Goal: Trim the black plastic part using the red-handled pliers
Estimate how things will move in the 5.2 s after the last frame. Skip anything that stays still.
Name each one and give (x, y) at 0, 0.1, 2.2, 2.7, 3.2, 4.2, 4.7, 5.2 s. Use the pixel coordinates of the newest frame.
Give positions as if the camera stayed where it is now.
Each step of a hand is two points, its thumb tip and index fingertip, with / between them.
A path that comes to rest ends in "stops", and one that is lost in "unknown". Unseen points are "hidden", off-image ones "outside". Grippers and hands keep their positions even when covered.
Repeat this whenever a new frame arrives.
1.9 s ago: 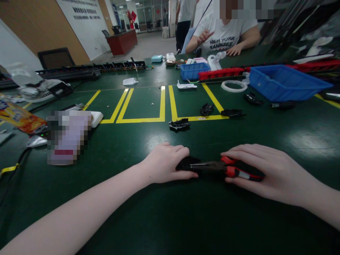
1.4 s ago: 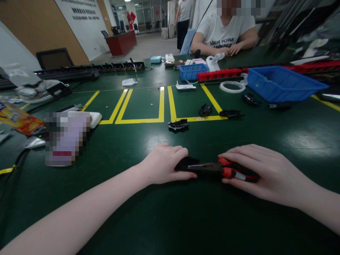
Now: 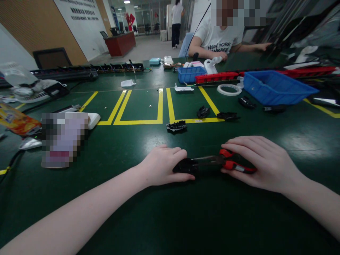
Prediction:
red-handled needle-nose pliers: (223, 161) (222, 160) (218, 150) (211, 156) (217, 162) (214, 150) (213, 155) (214, 155)
black plastic part: (185, 166) (186, 167) (191, 176) (191, 176) (191, 176) (183, 162) (181, 157) (180, 156)
right hand: (225, 166)/(222, 148) (225, 163)/(221, 146) (225, 156)/(223, 144) (222, 159)/(219, 152) (227, 165)/(224, 150) (220, 159)/(217, 143) (222, 164)/(217, 144) (223, 165)/(217, 146)

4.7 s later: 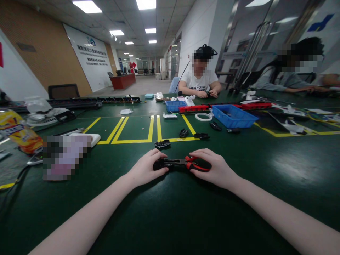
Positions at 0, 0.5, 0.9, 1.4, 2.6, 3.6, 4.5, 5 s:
left hand: (166, 169)/(168, 159) (166, 168)/(166, 165) (167, 169)/(166, 167) (167, 169)/(167, 166) (168, 169)/(171, 158) (167, 168)/(171, 157) (167, 170)/(167, 166) (167, 170)/(168, 166)
right hand: (193, 170)/(189, 155) (194, 171)/(189, 156) (193, 172)/(188, 159) (195, 174)/(191, 162) (195, 172)/(190, 160) (195, 173)/(191, 161) (196, 171)/(191, 157) (196, 173)/(190, 160)

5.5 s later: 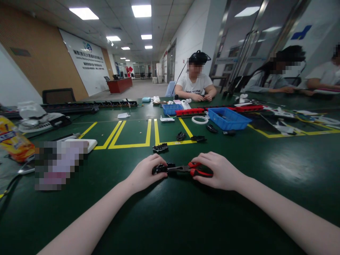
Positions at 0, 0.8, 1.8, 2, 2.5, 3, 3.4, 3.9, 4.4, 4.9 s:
left hand: (166, 175)/(167, 168) (165, 174)/(170, 164) (164, 175)/(171, 163) (165, 175)/(171, 162) (165, 175)/(171, 162) (165, 175)/(171, 162) (165, 175)/(171, 162) (165, 176)/(169, 172) stops

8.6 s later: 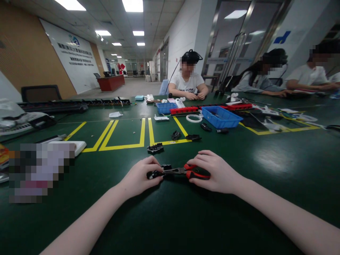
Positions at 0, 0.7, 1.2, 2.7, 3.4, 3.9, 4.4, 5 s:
left hand: (162, 178)/(165, 173) (162, 177)/(165, 171) (162, 177)/(165, 171) (162, 178)/(164, 173) (162, 177)/(165, 170) (161, 176)/(164, 167) (164, 178)/(165, 161) (163, 175)/(165, 163)

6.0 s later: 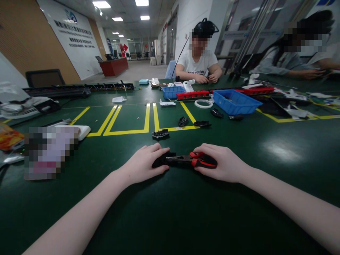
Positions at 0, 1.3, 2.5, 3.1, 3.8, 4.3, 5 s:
left hand: (167, 167)/(172, 149) (167, 167)/(170, 155) (168, 169)/(172, 149) (166, 161)/(169, 162) (166, 162)/(170, 163) (168, 165)/(173, 158) (166, 168)/(170, 156)

